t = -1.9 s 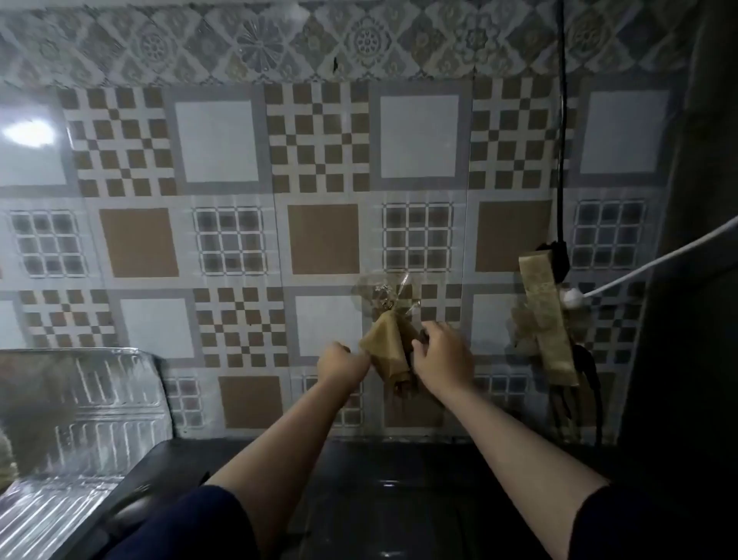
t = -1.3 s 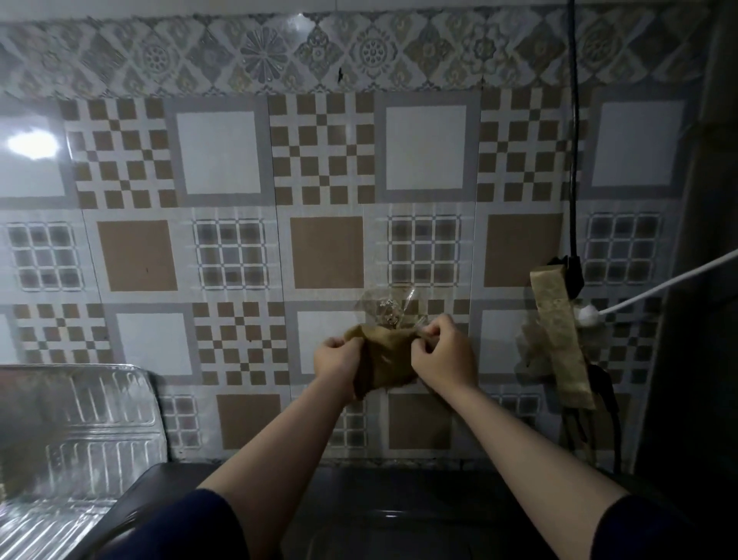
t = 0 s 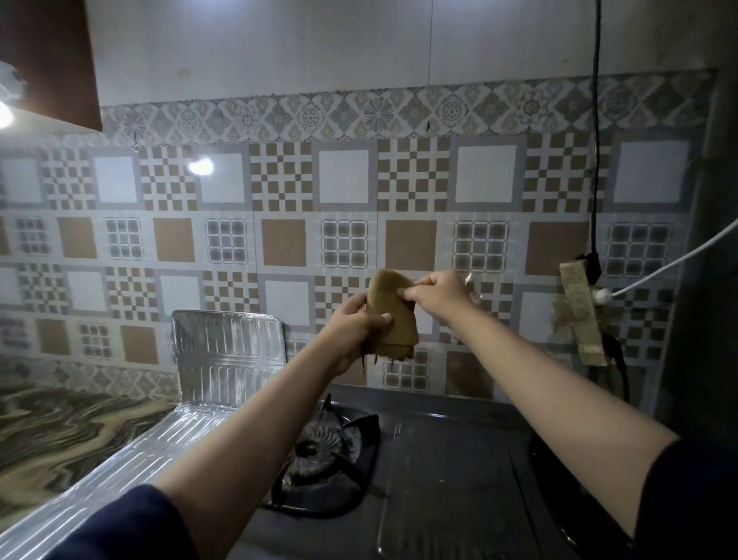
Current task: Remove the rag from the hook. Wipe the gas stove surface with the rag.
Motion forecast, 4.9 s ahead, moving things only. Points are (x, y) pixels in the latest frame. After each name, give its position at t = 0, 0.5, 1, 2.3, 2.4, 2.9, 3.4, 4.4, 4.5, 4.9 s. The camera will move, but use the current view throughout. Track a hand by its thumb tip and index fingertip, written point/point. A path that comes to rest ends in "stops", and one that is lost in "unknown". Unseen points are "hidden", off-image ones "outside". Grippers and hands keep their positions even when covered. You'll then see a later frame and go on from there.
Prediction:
tan cloth rag: (392, 315) (362, 328) (284, 368) (184, 559) outside outside outside outside outside (444, 462)
left hand: (391, 322)/(385, 300) (354, 327)/(338, 318) (240, 436)/(214, 396) outside/(135, 529) outside/(136, 531) outside/(133, 533) outside/(170, 518) (331, 547)/(258, 517) (337, 551)/(266, 519) (346, 552)/(278, 517)
right hand: (398, 289)/(405, 290) (365, 301)/(376, 314) (283, 352)/(276, 361) outside/(185, 531) outside/(197, 536) outside outside outside outside (466, 463)/(434, 458)

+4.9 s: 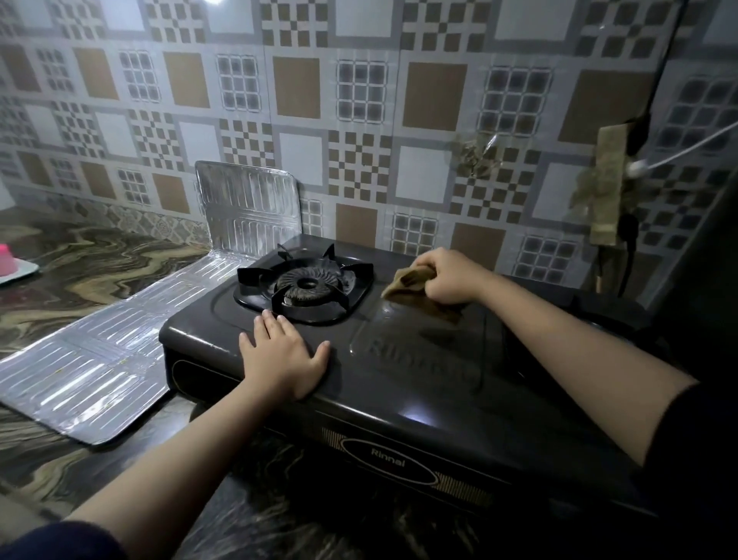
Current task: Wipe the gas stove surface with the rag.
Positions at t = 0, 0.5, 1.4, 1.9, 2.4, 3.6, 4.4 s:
tan cloth rag: (413, 288) (382, 262) (360, 293) (344, 325) (355, 358) (409, 265) (389, 301)
left hand: (326, 339)/(277, 313) (325, 332)/(275, 307) (323, 335)/(272, 310) (315, 339)/(274, 314) (313, 338)/(273, 313) (383, 382)/(370, 311) (387, 379)/(366, 311)
right hand: (431, 289)/(405, 284) (384, 270)/(386, 254) (371, 306)/(361, 283) (359, 339)/(340, 318) (367, 366)/(352, 352) (417, 266)/(413, 256) (395, 314)/(389, 293)

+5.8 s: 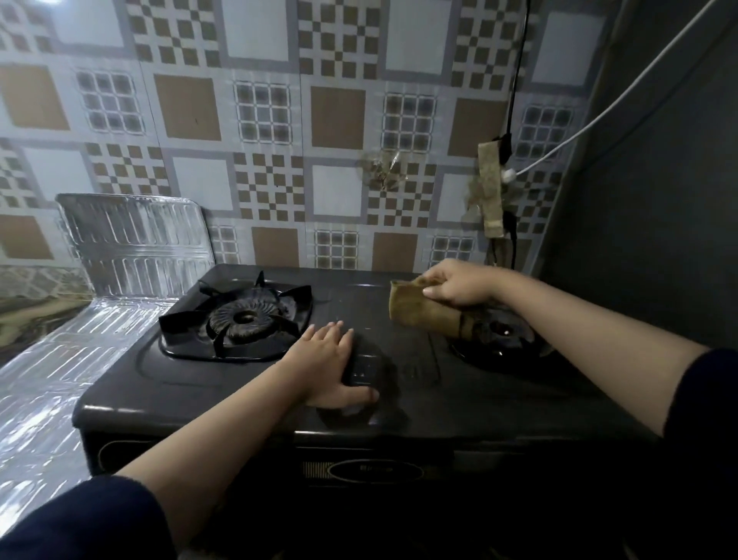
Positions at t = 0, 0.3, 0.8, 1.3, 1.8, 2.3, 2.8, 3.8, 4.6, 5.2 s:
tan cloth rag: (422, 309) (392, 256) (380, 285) (393, 304) (402, 335) (410, 363) (427, 393) (570, 357) (493, 372) (452, 379)
left hand: (379, 395)/(351, 324) (390, 339)/(363, 307) (386, 334)/(360, 302) (385, 329)/(358, 300) (383, 334)/(361, 306) (383, 332)/(360, 304) (383, 334)/(359, 308) stops
right hand: (422, 292)/(412, 293) (410, 265)/(393, 253) (399, 293)/(390, 277) (414, 318)/(393, 292) (432, 359)/(407, 320) (450, 383)/(410, 341) (469, 408)/(422, 388) (581, 374)/(587, 353) (503, 386)/(506, 360) (460, 394)/(464, 365)

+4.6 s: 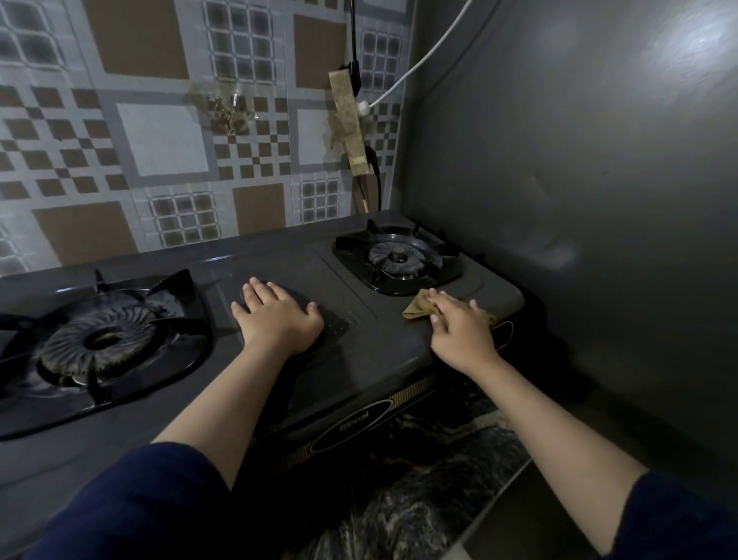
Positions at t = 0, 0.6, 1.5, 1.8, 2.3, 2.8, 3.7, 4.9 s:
tan cloth rag: (421, 306) (394, 325) (437, 285) (421, 303) (344, 360) (404, 280) (224, 251) (316, 238)
left hand: (311, 303)/(266, 282) (312, 305)/(267, 283) (313, 306)/(268, 284) (310, 303)/(265, 281) (313, 309)/(269, 287) (316, 314)/(273, 292) (306, 267)/(253, 256) (301, 269)/(246, 262)
right hand: (434, 315)/(427, 292) (407, 336)/(399, 309) (449, 277)/(434, 276) (438, 311)/(427, 293) (366, 371)/(337, 348) (405, 260)/(394, 260) (249, 242)/(217, 244) (335, 219)/(312, 240)

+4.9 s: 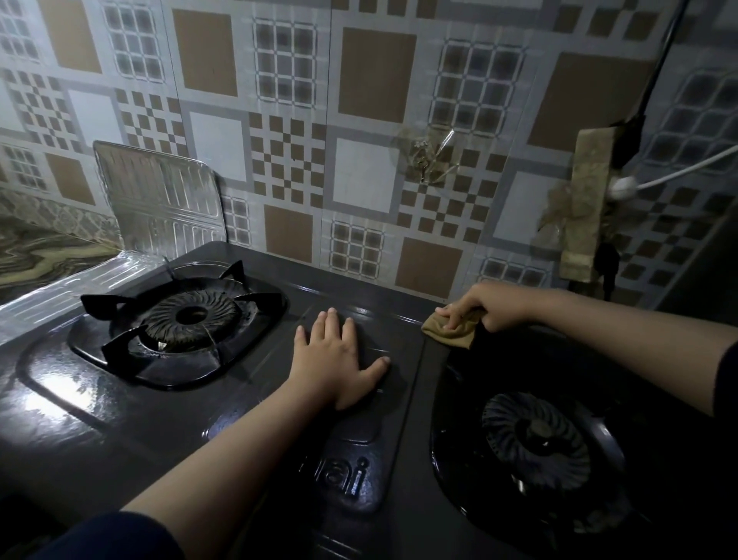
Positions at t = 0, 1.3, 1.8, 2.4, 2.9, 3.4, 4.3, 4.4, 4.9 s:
tan cloth rag: (451, 328) (568, 356) (602, 382) (468, 331) (517, 340) (535, 346) (577, 350) (569, 357) (645, 400)
right hand: (491, 318)/(444, 328) (590, 344)/(572, 355) (650, 391)/(646, 400) (498, 326)/(460, 326) (526, 327)/(492, 337) (558, 335)/(513, 335) (606, 349)/(564, 345) (612, 365)/(550, 352) (666, 418)/(611, 392)

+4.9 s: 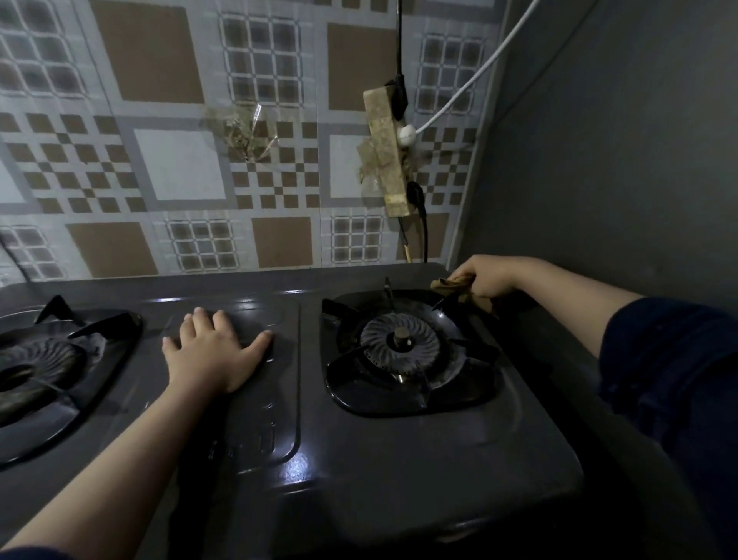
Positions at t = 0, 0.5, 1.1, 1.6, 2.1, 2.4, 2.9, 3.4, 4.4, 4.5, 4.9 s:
tan cloth rag: (460, 290) (501, 326) (496, 342) (506, 363) (473, 414) (454, 458) (321, 313) (156, 267) outside outside outside
left hand: (269, 329)/(218, 311) (275, 337)/(228, 313) (273, 335)/(222, 314) (272, 332)/(225, 310) (272, 335)/(226, 313) (273, 339)/(228, 315) (275, 336)/(230, 314) (90, 392)/(3, 371) outside outside outside
right hand: (473, 297)/(441, 293) (522, 347)/(507, 351) (540, 373)/(508, 353) (527, 381)/(523, 376) (513, 443)/(502, 457) (486, 449)/(430, 444) (324, 286)/(314, 297) (164, 265)/(142, 261) outside outside outside

